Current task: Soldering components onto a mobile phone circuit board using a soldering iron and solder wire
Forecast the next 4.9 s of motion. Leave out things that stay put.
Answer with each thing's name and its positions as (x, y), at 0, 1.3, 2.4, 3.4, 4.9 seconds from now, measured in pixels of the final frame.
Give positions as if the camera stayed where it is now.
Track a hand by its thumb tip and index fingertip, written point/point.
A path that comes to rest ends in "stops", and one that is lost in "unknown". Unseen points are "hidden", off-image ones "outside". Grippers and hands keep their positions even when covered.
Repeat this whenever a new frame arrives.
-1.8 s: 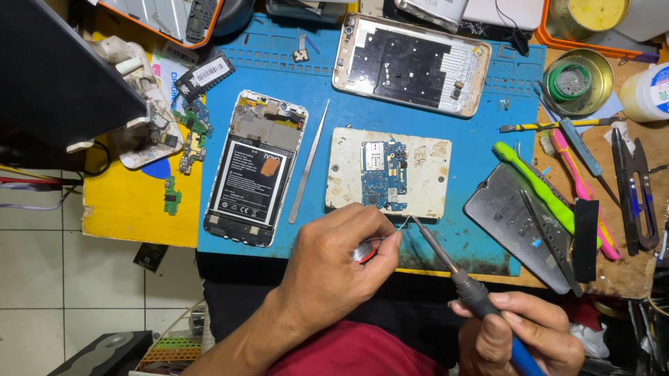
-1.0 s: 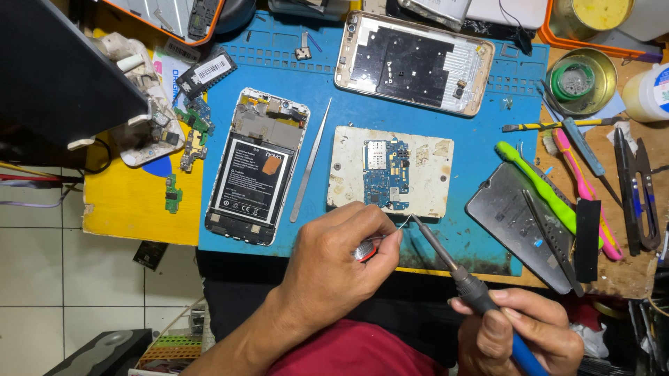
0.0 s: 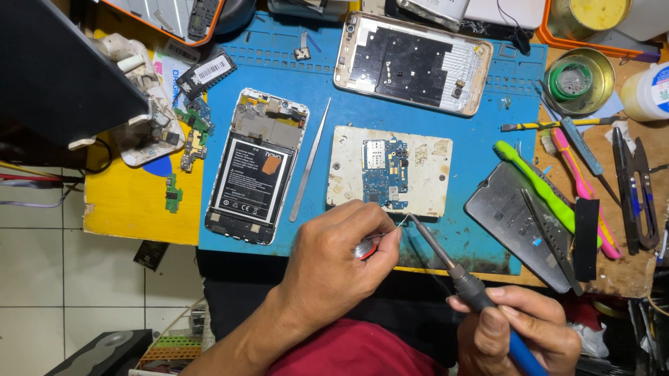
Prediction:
left hand: (390, 229)/(381, 244) (399, 226)/(389, 241) (404, 224)/(392, 241) (391, 214)/(395, 216) (391, 216)/(395, 222)
right hand: (492, 313)/(510, 319) (496, 312)/(514, 324) (499, 314)/(518, 321) (498, 314)/(517, 321) (503, 317)/(521, 328)

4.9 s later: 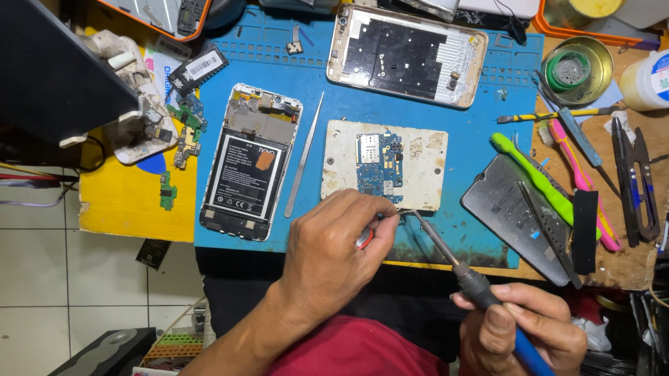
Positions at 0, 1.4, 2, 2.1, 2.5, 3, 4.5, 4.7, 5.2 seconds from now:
blue-handled soldering iron: (475, 285) (492, 286) (484, 281) (482, 281) (493, 285) (502, 294) (490, 286) (481, 283) (464, 273)
red spool of solder wire: (365, 237) (314, 252) (340, 240) (341, 240) hidden hidden hidden hidden (357, 234)
small olive-yellow circuit board: (408, 212) (367, 228) (382, 216) (384, 220) (384, 223) (392, 221) (401, 213) (387, 211) (387, 211)
left hand: (385, 210)/(389, 215) (344, 227)/(346, 233) (358, 210)/(358, 219) (362, 210)/(356, 220) (366, 238)/(368, 227) (382, 229)/(376, 251) (365, 199)/(372, 208) (373, 215)/(355, 224) (379, 207)/(365, 219)
right hand: (499, 310)/(518, 321) (523, 300)/(540, 314) (511, 300)/(529, 307) (508, 301)/(528, 308) (524, 304)/(540, 312) (538, 313)/(551, 321) (522, 306)/(538, 315) (512, 300)/(528, 310) (490, 290)/(510, 299)

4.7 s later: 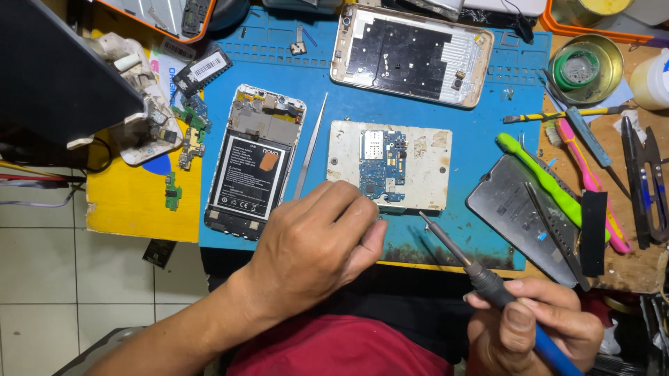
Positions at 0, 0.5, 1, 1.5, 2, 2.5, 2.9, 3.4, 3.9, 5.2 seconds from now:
blue-handled soldering iron: (488, 284) (471, 274) (467, 272) (466, 272) (466, 275) (468, 276) (465, 277) (466, 277) (480, 280) (469, 276)
left hand: (379, 214)/(360, 224) (385, 206)/(370, 218) (385, 206)/(369, 218) (385, 208)/(369, 218) (379, 210)/(373, 209) (376, 205)/(373, 214) (380, 206)/(373, 216) (382, 212)/(374, 225) (380, 204)/(371, 216) (388, 208)/(376, 221)
right hand: (521, 302)/(537, 312) (497, 291)/(518, 300) (494, 292)/(515, 298) (493, 288)/(514, 300) (492, 294)/(513, 301) (492, 294)/(515, 302) (491, 296)/(513, 303) (492, 296)/(512, 303) (508, 300)/(530, 310) (497, 293)/(517, 303)

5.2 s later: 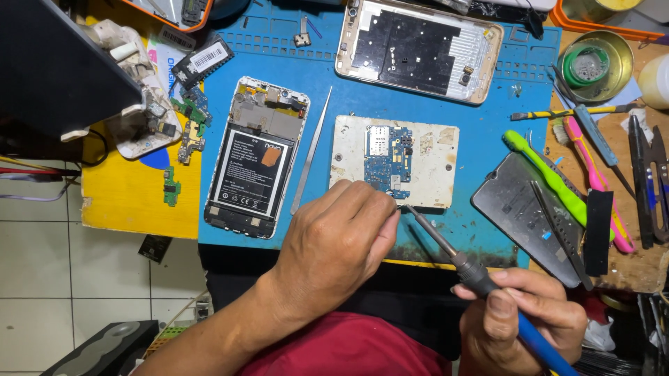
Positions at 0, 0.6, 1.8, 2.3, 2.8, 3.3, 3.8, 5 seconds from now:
blue-handled soldering iron: (474, 276) (469, 272) (466, 272) (479, 274) (472, 275) (493, 278) (505, 276) (489, 277)
left hand: (393, 206)/(382, 219) (390, 205)/(379, 220) (392, 204)/(377, 219) (387, 207)/(382, 210) (383, 205)/(380, 213) (382, 208)/(379, 219) (379, 213)/(380, 223) (385, 208)/(387, 213)
right hand: (502, 292)/(522, 303) (497, 289)/(516, 300) (494, 286)/(514, 298) (505, 291)/(527, 303) (501, 293)/(522, 302) (527, 295)/(540, 304) (544, 289)/(555, 301) (522, 296)/(537, 301)

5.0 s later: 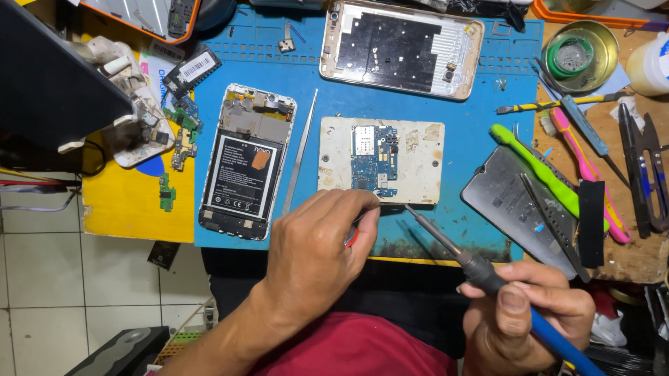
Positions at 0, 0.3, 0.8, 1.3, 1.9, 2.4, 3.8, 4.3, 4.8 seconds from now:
blue-handled soldering iron: (480, 272) (462, 270) (455, 266) (448, 266) (444, 263) (443, 262) (445, 262) (446, 262) (451, 263)
red spool of solder wire: (352, 236) (346, 239) (329, 236) (336, 239) (338, 237) (337, 238) (341, 237) (340, 237) (332, 236)
left hand: (371, 206)/(373, 211) (359, 203)/(358, 211) (354, 219)/(340, 217) (352, 214)/(342, 225) (349, 210)/(344, 222) stops
right hand: (512, 289)/(529, 294) (492, 288)/(511, 292) (483, 286)/(503, 289) (474, 283)/(495, 289) (469, 278)/(490, 285) (469, 275)/(489, 284) (473, 273)/(490, 282) (472, 275)/(492, 284) (477, 277)/(495, 285)

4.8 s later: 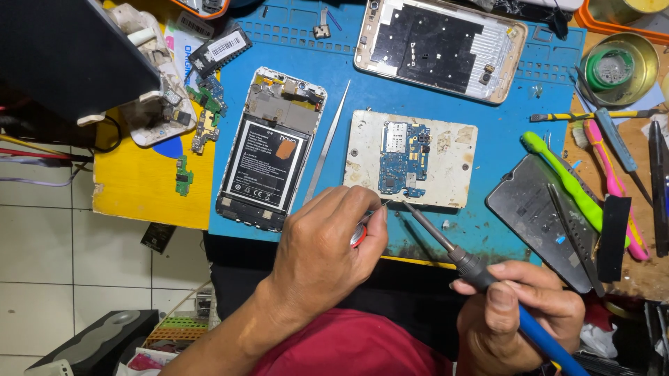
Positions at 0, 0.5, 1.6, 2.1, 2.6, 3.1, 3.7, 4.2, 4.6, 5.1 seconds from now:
blue-handled soldering iron: (473, 269) (467, 267) (477, 285) (459, 280) (454, 275) (450, 273) (453, 276) (451, 274) (455, 280) (454, 280)
red spool of solder wire: (359, 235) (358, 238) (346, 242) (348, 232) (349, 221) (349, 223) (343, 218) stops
left hand: (378, 208)/(371, 216) (378, 213)/(371, 219) (369, 220)/(369, 216) (372, 222)/(361, 228) (368, 220)/(362, 230) (371, 218)/(359, 234) (365, 215)/(355, 229) (362, 214)/(370, 212) (363, 215)/(379, 207) (372, 211)/(375, 215)
right hand: (500, 286)/(517, 295) (493, 282)/(511, 292) (506, 306)/(524, 313) (483, 291)/(502, 304) (475, 286)/(496, 295) (471, 284)/(491, 295) (475, 287)/(496, 299) (475, 285)/(492, 296) (477, 291)/(495, 302) (478, 289)/(496, 301)

